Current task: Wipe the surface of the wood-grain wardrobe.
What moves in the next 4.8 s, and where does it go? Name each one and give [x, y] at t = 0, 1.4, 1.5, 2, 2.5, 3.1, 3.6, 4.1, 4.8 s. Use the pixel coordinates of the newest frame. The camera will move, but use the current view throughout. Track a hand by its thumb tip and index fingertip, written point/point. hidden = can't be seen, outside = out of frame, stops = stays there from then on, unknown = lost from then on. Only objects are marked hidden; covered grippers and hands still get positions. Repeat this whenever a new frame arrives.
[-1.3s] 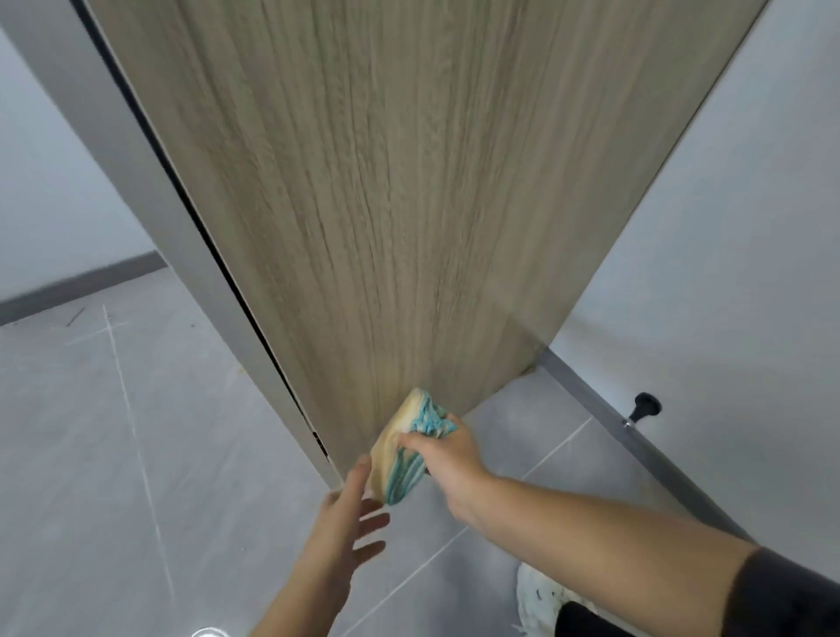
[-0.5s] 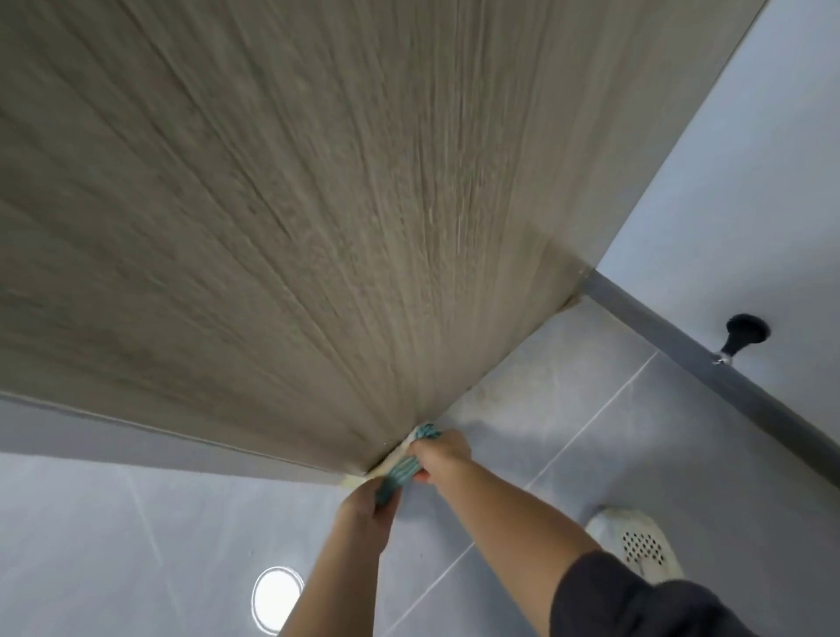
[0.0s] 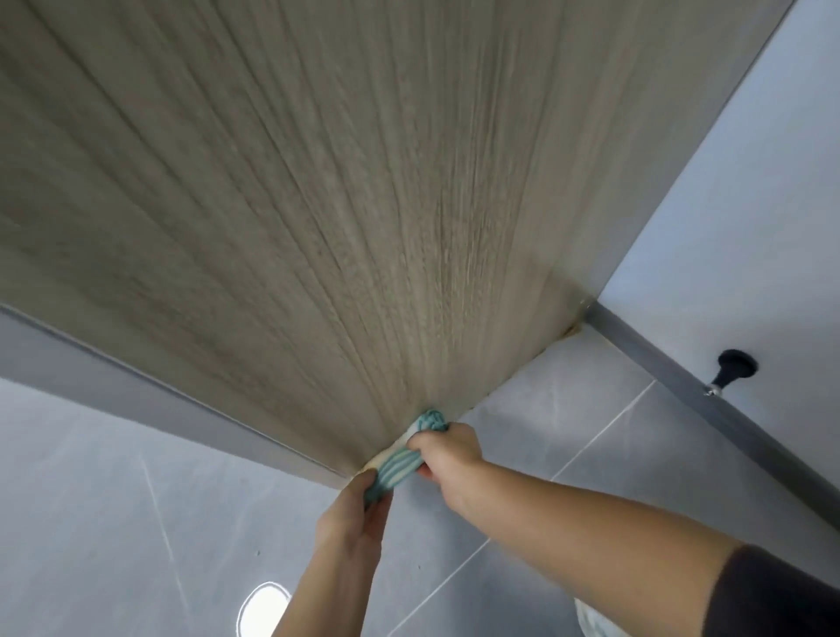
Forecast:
yellow cleaning cloth with teal edges: [400, 457] [455, 449] [452, 448] [443, 434] [463, 346] [493, 248] [521, 402] [488, 407] [546, 267]
left hand: [377, 475]/[382, 470] [437, 462]/[441, 463] [436, 460]/[437, 464] [424, 445]/[424, 450] [413, 368]/[419, 369] [430, 318]/[441, 299] [499, 411]/[502, 416] [475, 413]/[480, 419] [503, 280]/[512, 288]
right hand: [405, 440]/[416, 437] [461, 427]/[468, 431] [455, 428]/[465, 429] [449, 411]/[462, 412] [476, 306]/[476, 308] [531, 206]/[516, 192] [536, 383]/[531, 382] [488, 387]/[499, 392] [561, 225]/[559, 227]

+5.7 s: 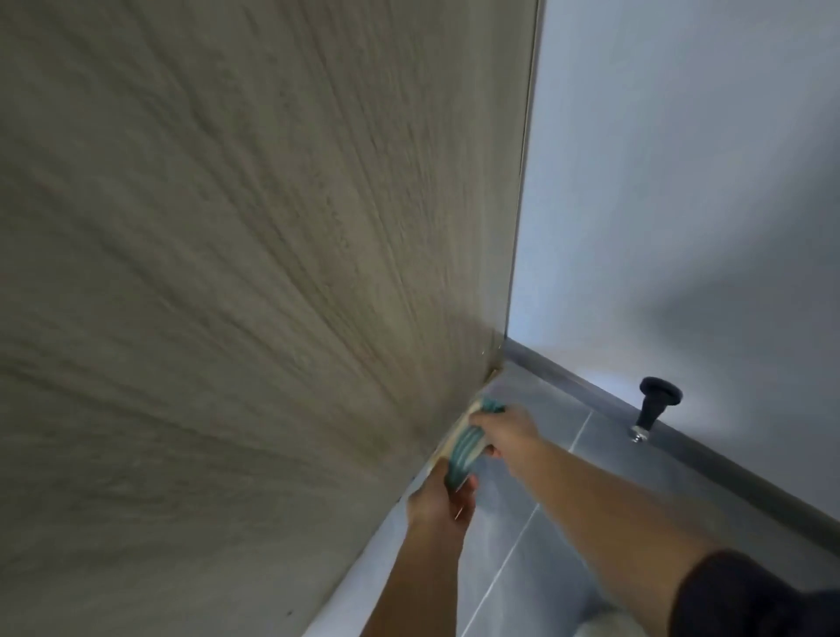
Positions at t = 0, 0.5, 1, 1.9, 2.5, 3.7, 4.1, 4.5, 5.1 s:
yellow cleaning cloth with teal edges: [466, 444] [447, 426] [394, 294] [496, 401] [486, 361] [474, 114] [486, 332] [485, 340] [253, 181]
left hand: [447, 457]/[458, 464] [430, 447]/[437, 454] [342, 342]/[352, 355] [482, 417]/[496, 425] [473, 387]/[480, 397] [437, 196]/[446, 200] [471, 357]/[483, 375] [469, 368]/[478, 376] [195, 296]/[217, 295]
right hand: [466, 419]/[475, 424] [455, 395]/[463, 396] [397, 228]/[421, 225] [502, 382]/[501, 390] [502, 337]/[502, 337] [508, 101]/[510, 81] [507, 315]/[508, 318] [501, 314]/[503, 316] [307, 80]/[311, 44]

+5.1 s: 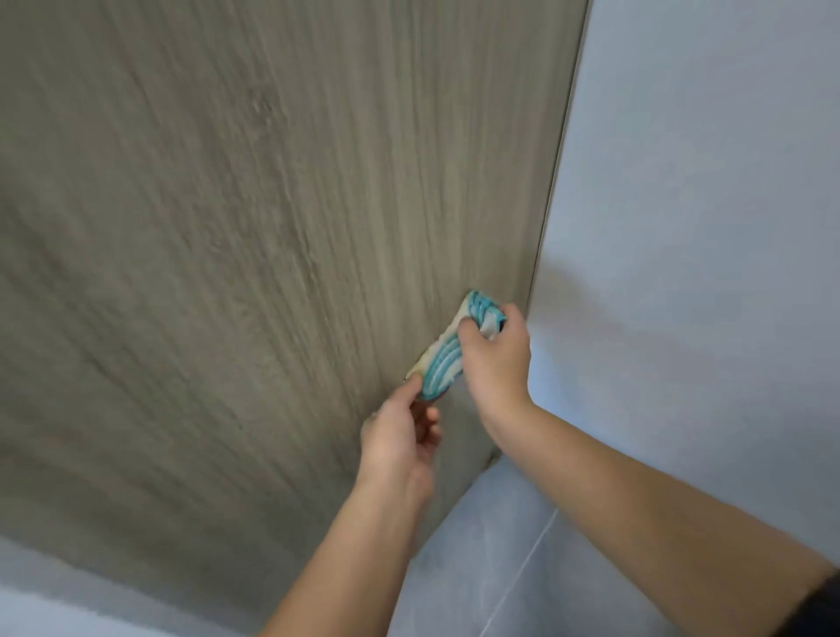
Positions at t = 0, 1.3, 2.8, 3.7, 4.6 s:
yellow cleaning cloth with teal edges: [450, 348] outside hidden hidden hidden
right hand: [467, 322]/[477, 321] outside unknown

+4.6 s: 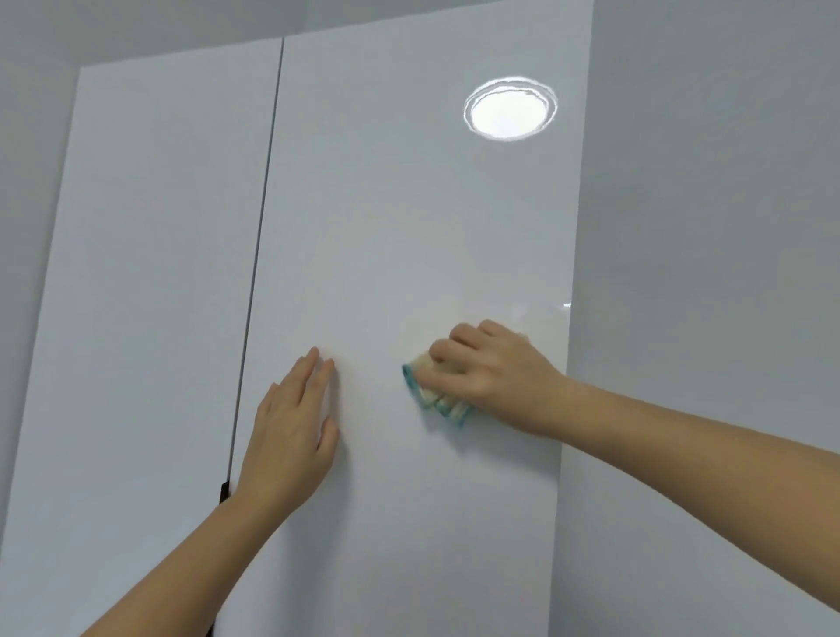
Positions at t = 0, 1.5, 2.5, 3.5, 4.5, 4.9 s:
yellow cleaning cloth with teal edges: [444, 385] [593, 381] outside outside outside outside
left hand: [324, 417]/[324, 363] [535, 402]/[531, 345] outside outside outside outside
right hand: [469, 352]/[440, 367] [577, 393]/[565, 377] outside outside outside outside

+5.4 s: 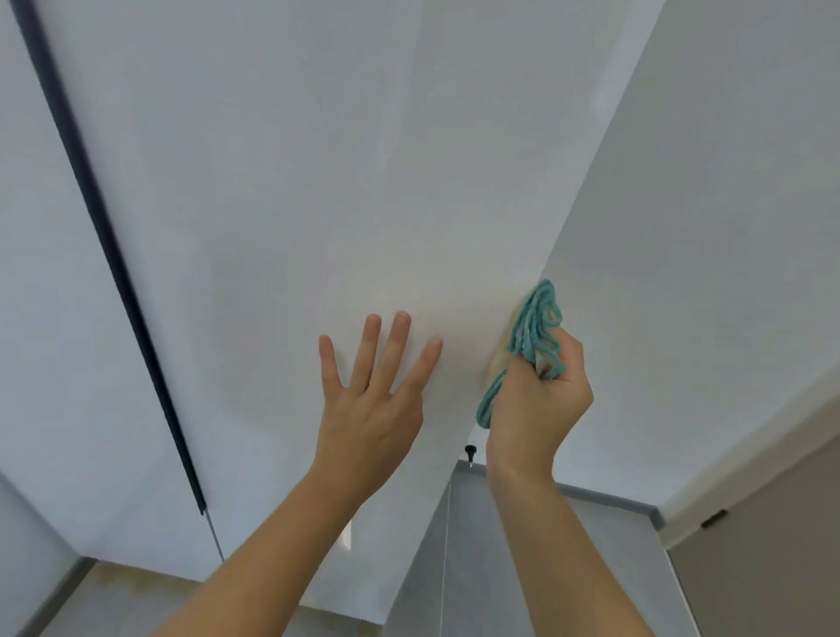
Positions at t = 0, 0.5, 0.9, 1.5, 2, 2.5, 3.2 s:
yellow cleaning cloth with teal edges: [522, 344] outside outside [271, 34] hidden hidden hidden
left hand: [407, 383]/[424, 328] outside outside outside unknown
right hand: [513, 348]/[518, 323] outside outside [280, 90]/[258, 81] unknown

